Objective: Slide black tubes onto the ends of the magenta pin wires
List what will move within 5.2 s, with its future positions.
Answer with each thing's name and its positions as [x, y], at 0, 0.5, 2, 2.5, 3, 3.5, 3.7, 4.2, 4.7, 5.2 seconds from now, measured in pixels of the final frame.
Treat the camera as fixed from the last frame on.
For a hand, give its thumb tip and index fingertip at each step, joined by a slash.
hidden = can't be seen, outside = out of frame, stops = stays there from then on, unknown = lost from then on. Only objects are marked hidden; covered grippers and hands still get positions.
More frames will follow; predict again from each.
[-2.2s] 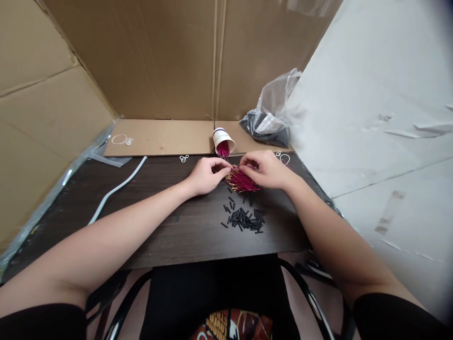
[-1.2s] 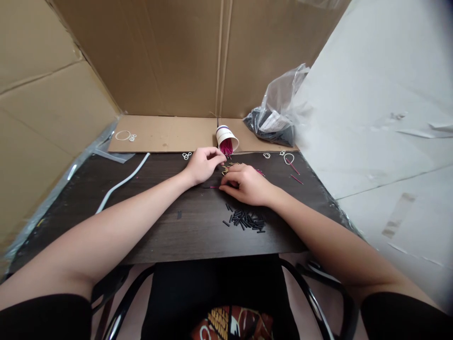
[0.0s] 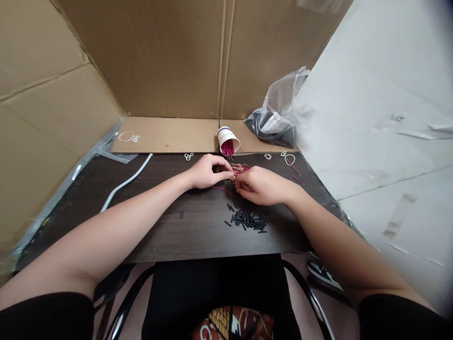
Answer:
magenta pin wire: [237, 187] [242, 171] [242, 166] [242, 166] [243, 166] [242, 166] [242, 167] [236, 171] [219, 186] [224, 189]
short black tube: [233, 174] [235, 170] [234, 164] [235, 165] [234, 165] [234, 165] [235, 165] [226, 169] [210, 184] hidden
left hand: [233, 175]/[232, 175] [237, 173]/[235, 177] [236, 165]/[233, 166] [236, 167]/[234, 168] [236, 168]/[234, 166] [237, 166]/[234, 167] [236, 166]/[234, 167] [226, 149]/[228, 158] [227, 148]/[227, 160] [236, 174]/[232, 173]
right hand: [244, 192]/[244, 195] [239, 174]/[240, 176] [247, 173]/[245, 174] [242, 170]/[241, 172] [241, 170]/[240, 173] [239, 169]/[240, 172] [240, 169]/[240, 172] [237, 174]/[237, 177] [217, 187]/[218, 189] [253, 187]/[254, 189]

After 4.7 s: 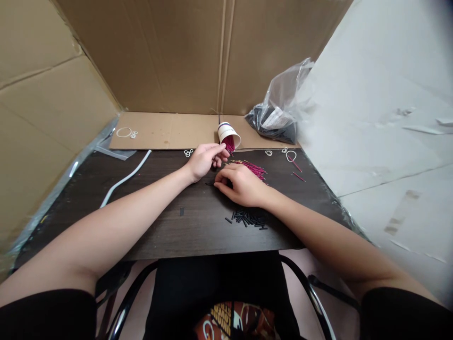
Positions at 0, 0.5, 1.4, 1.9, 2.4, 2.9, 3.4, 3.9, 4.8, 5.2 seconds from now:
magenta pin wire: hidden [248, 181] [246, 168] [253, 162] [251, 152] [251, 154] [248, 157] [247, 159] stops
short black tube: hidden hidden [238, 194] [242, 195] [231, 155] [230, 157] [230, 156] [233, 159] stops
left hand: [228, 144]/[228, 157] [237, 171]/[233, 170] [236, 193]/[238, 195] [240, 196]/[239, 199] [232, 156]/[230, 159] [230, 159]/[230, 157] [231, 158]/[230, 157] [233, 162]/[233, 161] stops
right hand: [218, 184]/[219, 186] [254, 184]/[255, 186] [247, 175]/[248, 178] [254, 168]/[254, 170] [253, 157]/[254, 159] [253, 160]/[254, 162] [253, 164]/[253, 164] [252, 164]/[252, 165] [250, 162]/[250, 165] [248, 164]/[248, 166]

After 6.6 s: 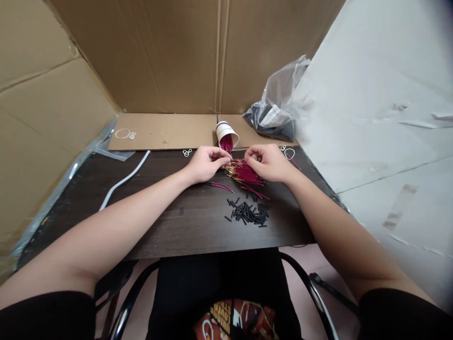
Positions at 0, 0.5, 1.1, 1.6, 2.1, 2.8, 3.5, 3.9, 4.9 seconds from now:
magenta pin wire: [243, 158] [243, 159] [240, 163] [223, 183] hidden hidden hidden hidden hidden
magenta pin wire: hidden hidden hidden hidden [251, 186] [254, 187] [254, 187] [252, 190] [248, 148]
short black tube: [231, 159] [232, 159] [229, 161] [212, 181] hidden hidden hidden hidden hidden
short black tube: hidden hidden hidden hidden hidden [247, 194] [248, 199] [246, 188] [236, 164]
left hand: [231, 161]/[232, 160] [231, 161]/[232, 160] [224, 148]/[225, 156] [222, 144]/[224, 158] [239, 190]/[239, 191] [245, 194]/[245, 195] [246, 199]/[245, 203] [244, 187]/[244, 190] [237, 167]/[235, 166]
right hand: [246, 162]/[246, 166] [245, 161]/[246, 165] [242, 167]/[242, 169] [226, 183]/[231, 185] [253, 186]/[262, 187] [257, 188]/[259, 190] [258, 187]/[261, 190] [256, 190]/[259, 190] [252, 156]/[249, 156]

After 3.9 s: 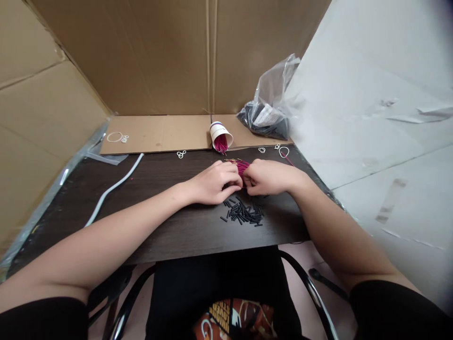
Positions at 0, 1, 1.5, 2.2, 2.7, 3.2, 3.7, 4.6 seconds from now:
magenta pin wire: [248, 189] [242, 148] [238, 155] [237, 159] [235, 160] [232, 160] [217, 182] [217, 182]
short black tube: [241, 187] [230, 164] [224, 157] [225, 160] [227, 162] [221, 160] [206, 181] hidden
left hand: [239, 187]/[240, 189] [232, 167]/[230, 165] [223, 158]/[226, 155] [225, 161]/[227, 159] [227, 164]/[230, 163] [218, 148]/[222, 155] [211, 140]/[214, 155] [227, 162]/[224, 170]
right hand: [251, 189]/[255, 189] [246, 155]/[243, 155] [245, 159]/[243, 161] [243, 162]/[242, 164] [239, 161]/[237, 167] [236, 162]/[235, 166] [220, 181]/[218, 184] [239, 163]/[240, 165]

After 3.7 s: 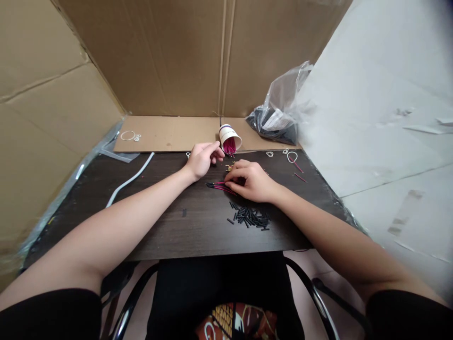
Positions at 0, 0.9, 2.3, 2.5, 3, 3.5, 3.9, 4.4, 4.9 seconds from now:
magenta pin wire: hidden [245, 163] [249, 206] stops
magenta pin wire: hidden hidden [257, 185] [257, 185] [249, 167] [251, 168] [304, 220] [286, 219] [258, 167]
left hand: [221, 141]/[223, 156] [236, 164]/[232, 172] [235, 161]/[233, 161] [234, 159]/[234, 162] [233, 163]/[234, 161] stops
right hand: [227, 182]/[226, 185] [248, 165]/[248, 168] [264, 190]/[265, 195] [264, 189]/[264, 193] [249, 170]/[245, 168] [250, 170]/[253, 173] [305, 218]/[319, 224] [286, 220]/[291, 225] [255, 170]/[259, 173]

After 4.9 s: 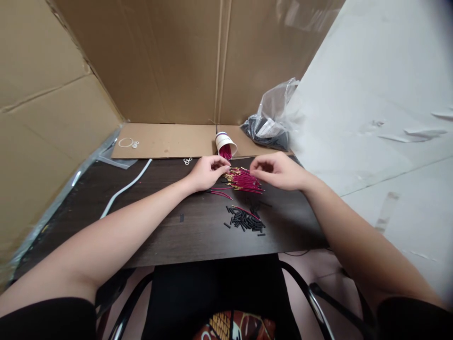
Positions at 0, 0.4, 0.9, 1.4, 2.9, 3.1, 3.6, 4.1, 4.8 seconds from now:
magenta pin wire: [253, 173] [241, 168] [240, 168] [239, 169] [220, 187] [221, 189] hidden hidden hidden
short black tube: [229, 166] [229, 165] [231, 167] [232, 168] [210, 186] [210, 188] hidden hidden hidden
left hand: [230, 169]/[230, 168] [230, 167]/[231, 168] [231, 168]/[232, 169] [233, 170]/[234, 172] [221, 150]/[223, 163] [225, 157]/[224, 165] [235, 179]/[233, 180] stops
right hand: [250, 176]/[254, 178] [243, 170]/[244, 174] [242, 171]/[243, 175] [238, 171]/[239, 176] [218, 189]/[218, 189] [229, 192]/[234, 193] [245, 207]/[247, 210] [248, 210]/[250, 214] [245, 208]/[246, 212]

